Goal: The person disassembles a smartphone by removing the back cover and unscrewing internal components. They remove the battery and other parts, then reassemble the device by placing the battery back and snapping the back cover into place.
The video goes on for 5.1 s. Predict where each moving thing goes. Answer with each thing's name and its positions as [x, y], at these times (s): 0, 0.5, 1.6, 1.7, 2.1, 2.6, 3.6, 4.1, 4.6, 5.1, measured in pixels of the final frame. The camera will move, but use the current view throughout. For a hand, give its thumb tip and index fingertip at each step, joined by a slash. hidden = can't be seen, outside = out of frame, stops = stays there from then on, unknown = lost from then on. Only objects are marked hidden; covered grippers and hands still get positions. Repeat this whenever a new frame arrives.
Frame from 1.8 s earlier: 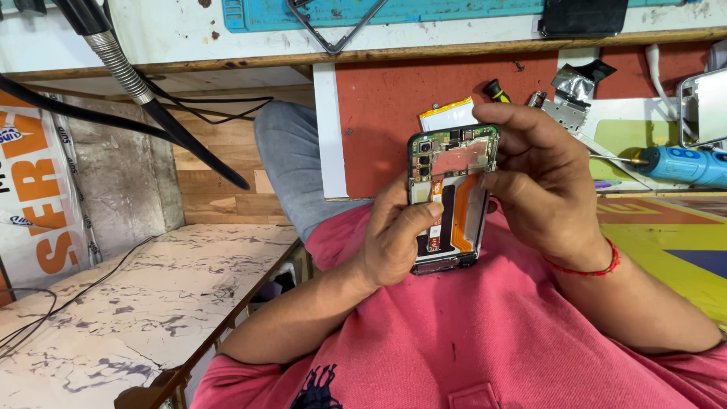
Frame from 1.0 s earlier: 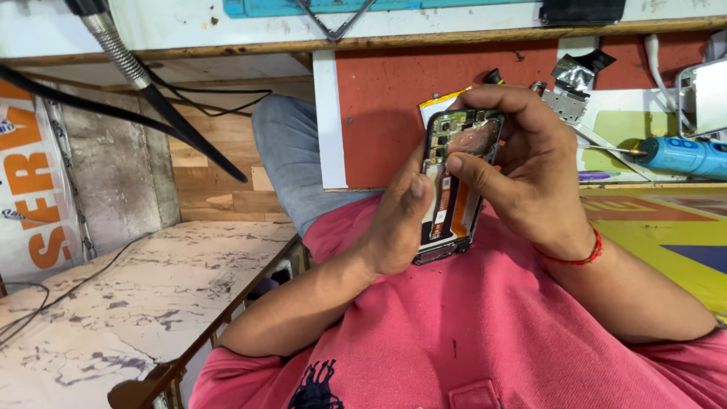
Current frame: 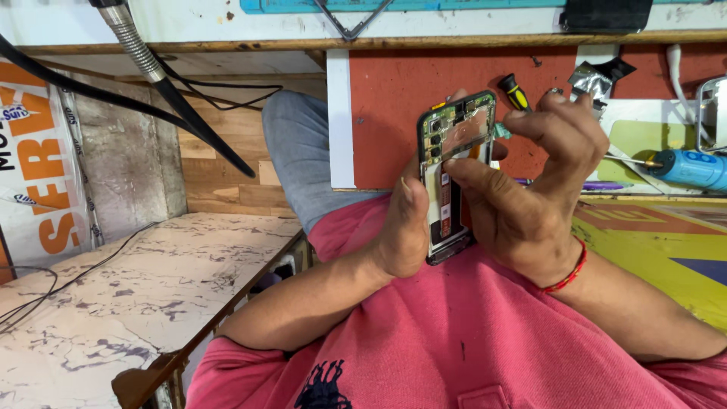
opened smartphone: [457, 176] [455, 178] [402, 129] [392, 127] [372, 132] [371, 134] [361, 142] [382, 142] [359, 144] [318, 146]
white phone battery with yellow edge: [438, 106] [438, 106] [438, 106] [438, 106] [438, 106] [438, 106] [490, 137] [432, 160] [473, 118] [440, 133]
left hand: [404, 186]/[457, 129] [398, 183]/[452, 103] [320, 105]/[414, 75] [312, 100]/[404, 72] [308, 111]/[380, 79] [310, 114]/[378, 78] [299, 125]/[367, 85] [333, 125]/[404, 92] [307, 127]/[361, 90] [254, 139]/[305, 91]
right hand: [458, 176]/[454, 166] [465, 173]/[448, 155] [523, 138]/[532, 120] [536, 147]/[548, 144] [573, 143]/[590, 129] [551, 137]/[567, 115] [488, 158]/[468, 109] [452, 166]/[454, 133] [493, 133]/[483, 120] [451, 153]/[447, 104]

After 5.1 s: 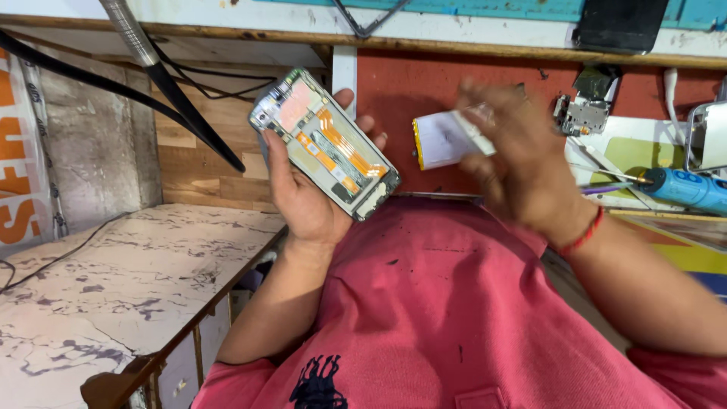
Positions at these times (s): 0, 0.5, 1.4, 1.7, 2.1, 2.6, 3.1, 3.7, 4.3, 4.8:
opened smartphone: [325, 144] [266, 166] [268, 228] [281, 209] [285, 191] [338, 179] [389, 166] [397, 172] [421, 175] [435, 179]
white phone battery with yellow edge: [448, 139] [443, 165] [443, 165] [443, 165] [443, 165] [444, 138] [407, 185] [409, 191] [427, 193] [436, 201]
left hand: [260, 133]/[315, 86] [191, 165]/[233, 104] [192, 230]/[236, 167] [210, 209]/[257, 157] [217, 196]/[270, 152] [275, 159]/[343, 131] [321, 142]/[396, 119] [394, 176]/[399, 146] [412, 182]/[422, 171] [430, 188]/[417, 195]
right hand: [462, 159]/[465, 109] [378, 134]/[385, 67] [397, 183]/[367, 79] [377, 190]/[365, 91] [409, 156]/[385, 68] [464, 156]/[451, 123] [431, 193]/[421, 169] [426, 195]/[435, 173] [442, 197]/[439, 189] [459, 162]/[460, 140]

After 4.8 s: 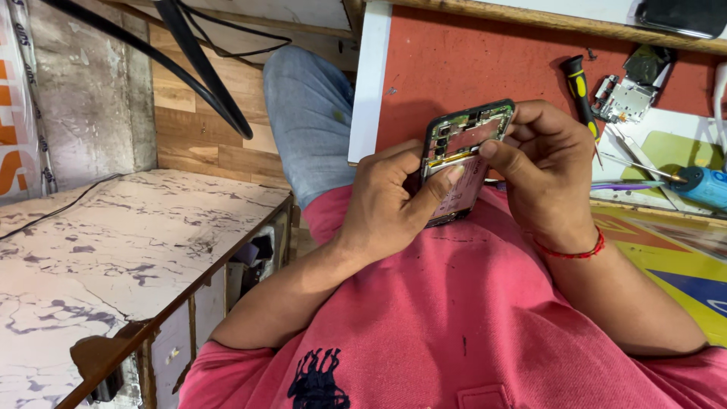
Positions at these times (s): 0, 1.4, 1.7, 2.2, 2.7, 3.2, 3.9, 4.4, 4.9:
opened smartphone: [461, 161] [468, 163] [473, 164] [470, 164] [474, 164] [478, 163] [481, 162] [476, 166] [489, 165]
white phone battery with yellow edge: [457, 186] [461, 189] [468, 193] [464, 190] [470, 192] [473, 190] [477, 189] [471, 192] [484, 194]
left hand: [458, 171]/[440, 178] [460, 174]/[445, 180] [463, 178]/[450, 180] [462, 176]/[448, 180] [466, 183]/[458, 177] [469, 180]/[453, 179] [470, 180]/[461, 174] [473, 175]/[470, 161] [484, 186]/[466, 193]
right hand: [488, 146]/[493, 121] [485, 153]/[500, 129] [490, 152]/[508, 132] [483, 159]/[502, 134] [492, 163]/[505, 145] [492, 160]/[514, 134] [499, 159]/[517, 138] [493, 157]/[520, 138] [496, 166]/[518, 166]

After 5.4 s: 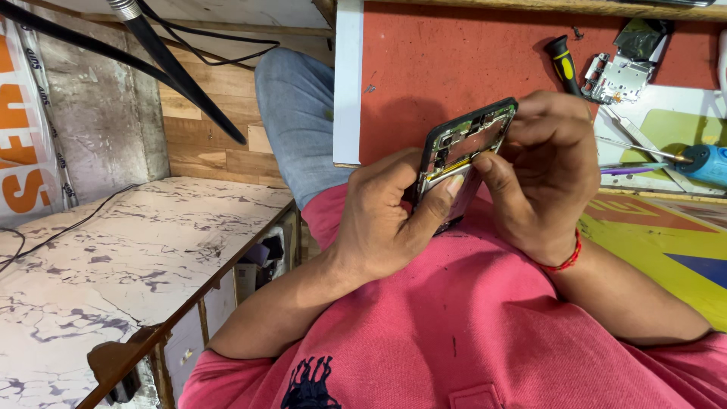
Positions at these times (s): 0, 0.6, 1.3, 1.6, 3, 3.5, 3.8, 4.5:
opened smartphone: [463, 161] [464, 162] [465, 161] [462, 160] [472, 164] [465, 169] [427, 156] [430, 207]
white phone battery with yellow edge: [458, 191] [460, 192] [467, 193] [448, 184] [464, 198] [459, 201] [439, 179] [440, 222]
left hand: [455, 181]/[441, 179] [457, 178]/[455, 163] [464, 171]/[464, 150] [462, 175]/[461, 151] [449, 181]/[437, 179] [441, 182]/[436, 168] [392, 166]/[405, 113] [404, 215]/[413, 130]
right hand: [483, 155]/[517, 130] [488, 150]/[499, 126] [485, 158]/[498, 138] [480, 164]/[497, 143] [468, 153]/[496, 101] [453, 152]/[476, 91] [453, 198]/[429, 154] [466, 218]/[429, 213]

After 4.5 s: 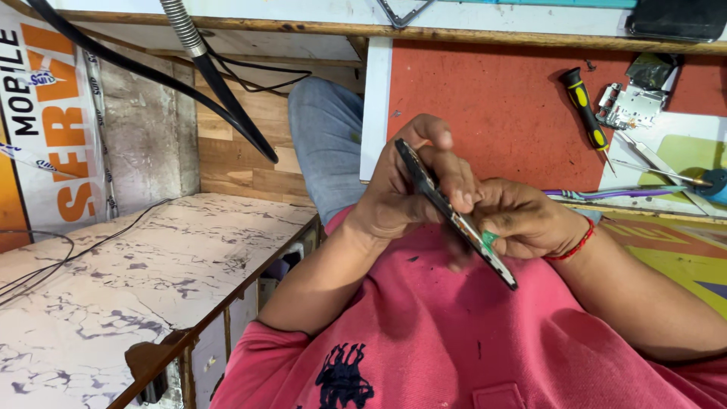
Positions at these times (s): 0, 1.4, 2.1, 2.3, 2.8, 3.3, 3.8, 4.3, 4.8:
opened smartphone: [454, 212] [444, 200] [443, 199] [444, 199] [441, 189] [439, 186] [440, 184] [426, 160] [441, 136]
left hand: [432, 215]/[442, 142] [435, 188]/[422, 146] [436, 187]/[423, 150] [439, 187]/[426, 147] [445, 164]/[437, 148] [443, 163]/[436, 145] [443, 161]/[435, 145] [428, 133]/[418, 117] [410, 138]/[421, 129]
right hand: [487, 225]/[452, 220] [479, 205]/[476, 205] [479, 203]/[475, 206] [479, 202]/[475, 204] [482, 184]/[474, 190] [483, 179]/[473, 185] [484, 178]/[473, 185] [458, 196]/[454, 159] [493, 171]/[473, 145]

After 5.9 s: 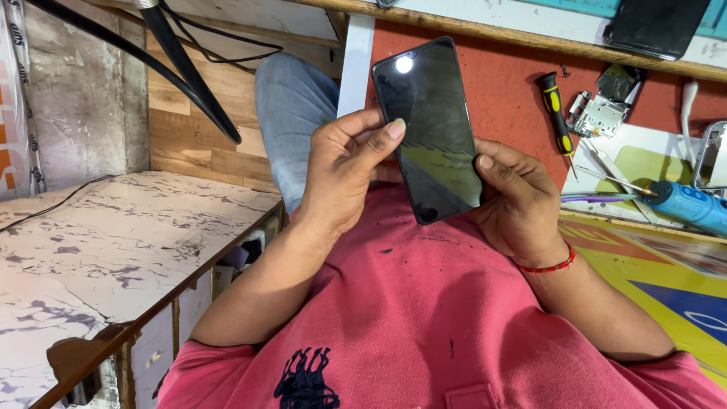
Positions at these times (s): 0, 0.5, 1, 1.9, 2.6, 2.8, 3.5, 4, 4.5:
opened smartphone: [428, 131] [421, 130] [439, 117] [437, 123] [445, 127] [445, 136] [421, 150] [433, 208] [445, 218]
white phone battery with yellow edge: hidden hidden hidden hidden hidden hidden [431, 168] [428, 233] [441, 239]
left hand: [396, 128]/[406, 121] [387, 122]/[398, 115] [394, 120]/[410, 105] [398, 128]/[410, 114] [402, 133]/[417, 115] [405, 140]/[418, 128] [433, 182]/[422, 84] [414, 249]/[451, 145] [435, 269]/[464, 151]
right hand: [488, 160]/[459, 142] [477, 172]/[454, 133] [493, 208]/[485, 136] [513, 208]/[474, 132] [498, 208]/[489, 146] [491, 198]/[482, 158] [420, 241]/[446, 202] [460, 203]/[471, 188] [474, 213]/[480, 197]

